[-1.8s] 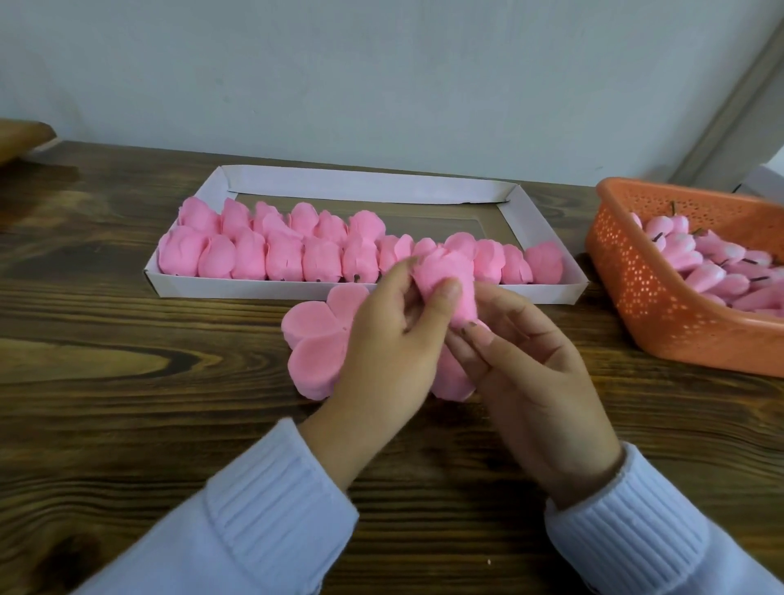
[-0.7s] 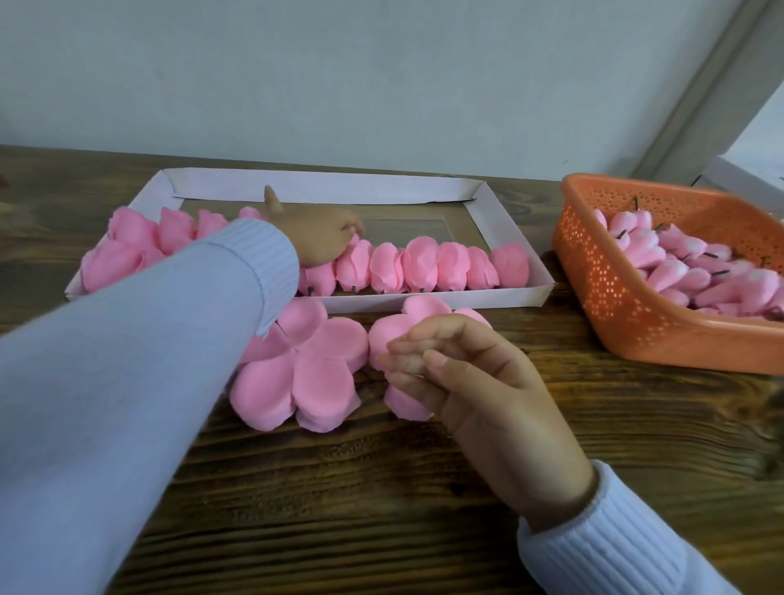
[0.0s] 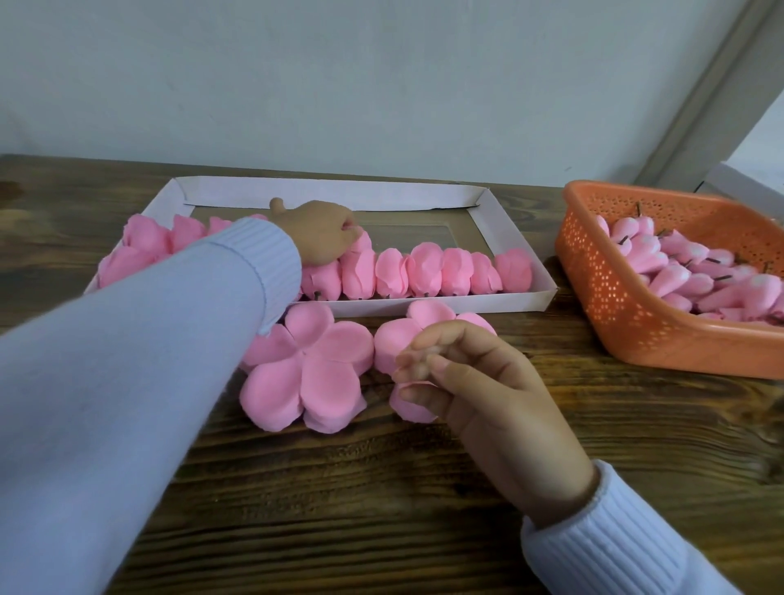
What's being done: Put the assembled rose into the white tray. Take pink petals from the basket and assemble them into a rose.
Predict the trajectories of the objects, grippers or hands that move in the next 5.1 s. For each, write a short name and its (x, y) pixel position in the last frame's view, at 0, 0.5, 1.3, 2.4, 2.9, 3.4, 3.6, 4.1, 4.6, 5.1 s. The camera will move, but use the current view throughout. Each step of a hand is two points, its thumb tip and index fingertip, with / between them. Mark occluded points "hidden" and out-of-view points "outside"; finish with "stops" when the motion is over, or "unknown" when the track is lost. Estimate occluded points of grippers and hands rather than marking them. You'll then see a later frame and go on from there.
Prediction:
left hand: (351, 217)/(346, 238) (305, 93)/(321, 106) (302, 294)/(316, 302) unknown
right hand: (423, 367)/(410, 354) (429, 364)/(414, 351) (576, 263)/(573, 250) unknown

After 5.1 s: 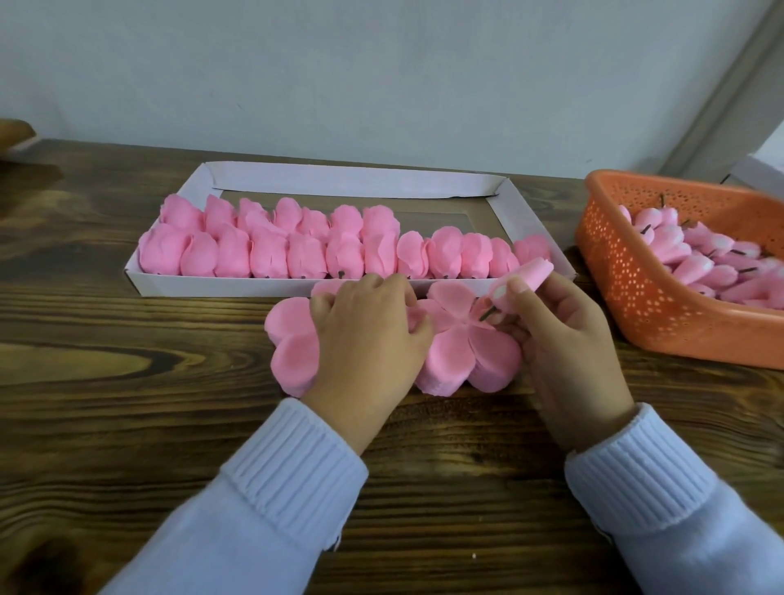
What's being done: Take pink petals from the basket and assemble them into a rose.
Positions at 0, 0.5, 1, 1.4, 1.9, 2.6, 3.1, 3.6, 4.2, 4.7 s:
pink rose bud with stem: (521, 281) (521, 281) (521, 282) (533, 276) (540, 276) (518, 290) (507, 304) (477, 337) (434, 307) (444, 304)
pink five-lobed petal sheet: (463, 328) (463, 328) (462, 326) (466, 319) (473, 298) (471, 271) (494, 301) (476, 338) (432, 308) (442, 304)
left hand: (423, 304)/(416, 300) (420, 307)/(425, 308) (424, 299)/(430, 307) (443, 279)/(424, 299) (425, 268)/(440, 279) (450, 264)/(446, 298) (475, 270)/(455, 227) (535, 329)/(528, 282) (469, 292)/(464, 260) (486, 314)/(468, 259)
right hand: (511, 277)/(488, 282) (508, 277)/(488, 283) (513, 282)/(489, 286) (516, 281)/(505, 271) (522, 280)/(512, 270) (497, 298)/(517, 271) (509, 325)/(480, 278) (482, 357)/(416, 315) (475, 320)/(439, 301) (511, 297)/(433, 281)

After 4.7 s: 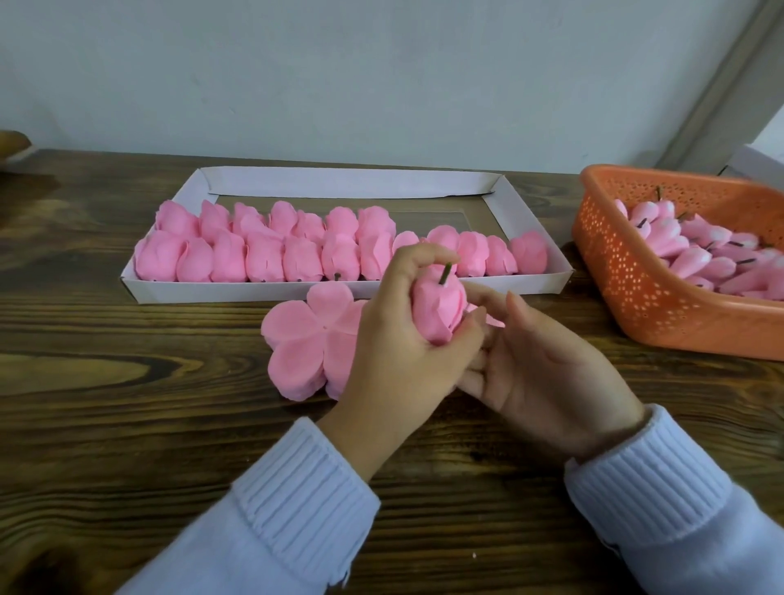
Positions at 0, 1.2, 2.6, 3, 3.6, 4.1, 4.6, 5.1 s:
pink rose bud with stem: (437, 304) (484, 322) (512, 313) (518, 313) (516, 327) (481, 344) (484, 346) (467, 319)
pink five-lobed petal sheet: (437, 304) (484, 322) (512, 313) (518, 313) (516, 327) (481, 344) (484, 346) (467, 319)
left hand: (480, 313)/(460, 259) (485, 302)/(469, 263) (515, 338)/(507, 284) (511, 344)/(514, 313) (519, 349)/(512, 310) (515, 354)/(510, 252) (522, 362)/(518, 273) (508, 344)/(481, 265)
right hand: (502, 295)/(427, 281) (524, 286)/(528, 292) (540, 277)/(546, 287) (539, 277)/(543, 284) (528, 281)/(533, 285) (488, 310)/(491, 313) (513, 313)/(498, 319) (479, 277)/(477, 285)

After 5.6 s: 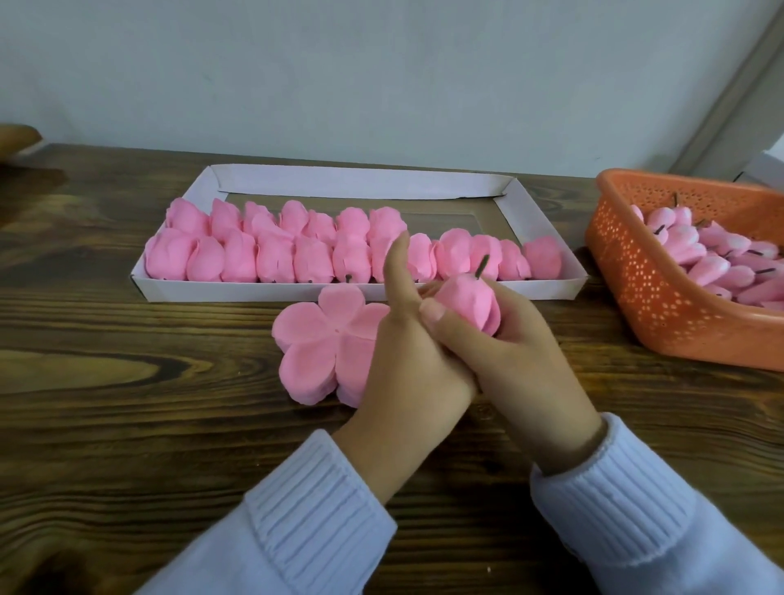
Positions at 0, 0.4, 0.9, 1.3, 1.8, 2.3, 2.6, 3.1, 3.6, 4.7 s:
pink rose bud with stem: (467, 305) (546, 284) (523, 296) (523, 296) (521, 296) (517, 300) (487, 320) (449, 359) (446, 349) (406, 318)
pink five-lobed petal sheet: (467, 305) (546, 284) (523, 296) (523, 296) (521, 296) (517, 300) (487, 320) (449, 359) hidden hidden
pink five-lobed petal sheet: (336, 334) (336, 334) (336, 334) (336, 334) (338, 333) (334, 318) (371, 297) (440, 292) (459, 336) (420, 319)
left hand: (483, 292)/(453, 209) (478, 327)/(462, 237) (307, 313)/(309, 306) (302, 313)/(307, 303) (311, 306)/(313, 307) (330, 288)/(320, 294) (367, 262)/(379, 260) (426, 265)/(406, 291) (484, 345)/(485, 268) (420, 274)/(410, 241)
right hand: (426, 309)/(413, 309) (484, 286)/(509, 298) (480, 303)/(500, 319) (479, 301)/(500, 315) (476, 303)/(498, 316) (466, 294)/(491, 302) (429, 332)/(443, 334) (404, 384)/(441, 418) (436, 385)/(445, 407) (452, 305)/(385, 291)

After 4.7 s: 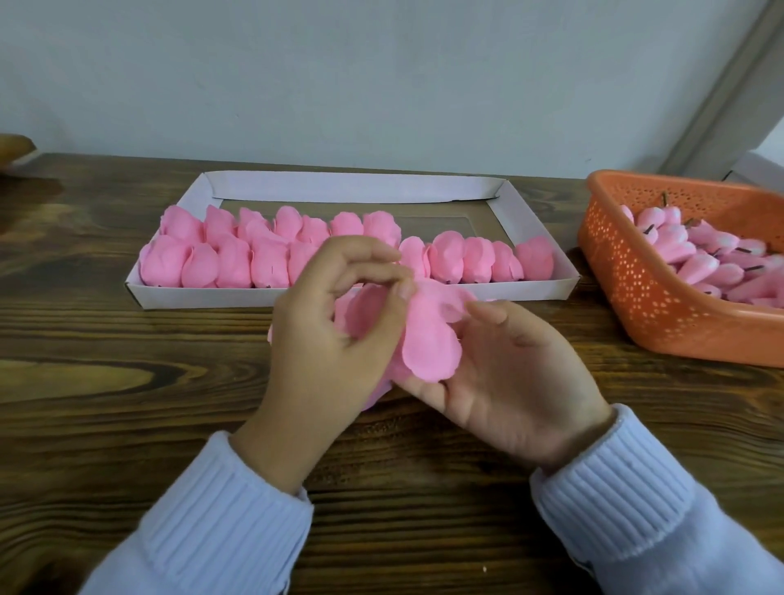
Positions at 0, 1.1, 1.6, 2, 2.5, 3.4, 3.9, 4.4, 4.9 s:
pink rose bud with stem: (398, 321) (413, 335) (422, 358) (430, 351) (434, 339) (427, 302) (391, 310) (402, 325) (407, 334)
pink five-lobed petal sheet: (410, 321) (413, 335) (422, 357) (430, 351) (435, 339) hidden hidden hidden hidden
left hand: (411, 277)/(400, 245) (463, 336)/(451, 250) (460, 369)/(460, 252) (479, 369)/(471, 264) (474, 359)/(472, 272) (490, 363)/(489, 279) (460, 323)/(470, 279) (479, 353)/(486, 319) (490, 357)/(494, 318)
right hand: (443, 307)/(378, 294) (441, 307)/(427, 290) (418, 337)/(413, 331) (440, 322)/(428, 320) (457, 300)/(447, 286) (454, 314)/(436, 286) (433, 325)/(401, 291) (419, 336)/(373, 323) (425, 334)/(377, 317)

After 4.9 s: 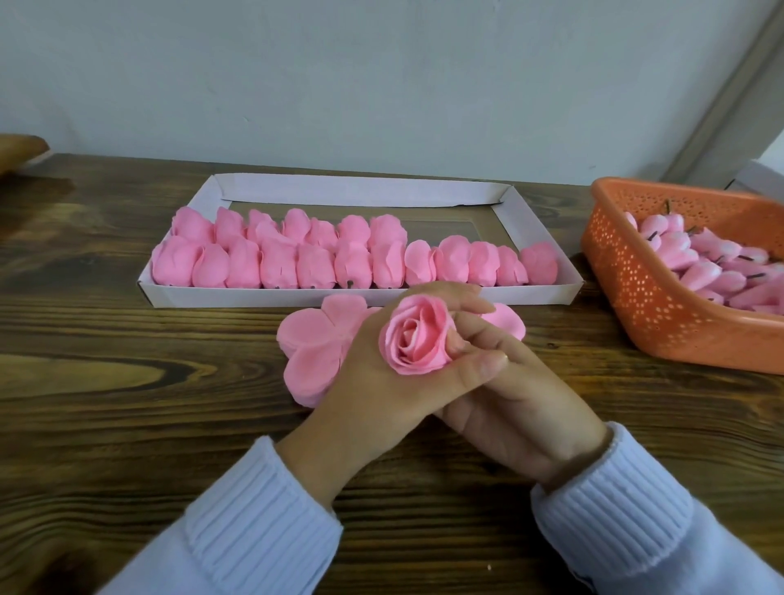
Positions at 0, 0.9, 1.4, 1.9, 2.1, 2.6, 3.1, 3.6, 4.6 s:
pink rose bud with stem: (416, 334) (418, 317) (424, 321) (424, 319) (425, 320) (422, 328) (412, 327) (418, 337) (422, 341)
left hand: (499, 357)/(502, 320) (468, 344)/(443, 292) (468, 347)/(449, 298) (469, 344)/(448, 294) (471, 348)/(453, 310) (477, 349)/(457, 325) (480, 334)/(472, 332) (486, 353)/(463, 335) (486, 348)/(498, 317)
right hand: (434, 335)/(387, 318) (459, 334)/(450, 335) (465, 332)/(449, 320) (466, 335)/(445, 329) (466, 333)/(449, 331) (457, 331)/(474, 294) (423, 342)/(422, 385) (428, 325)/(399, 350) (428, 332)/(385, 319)

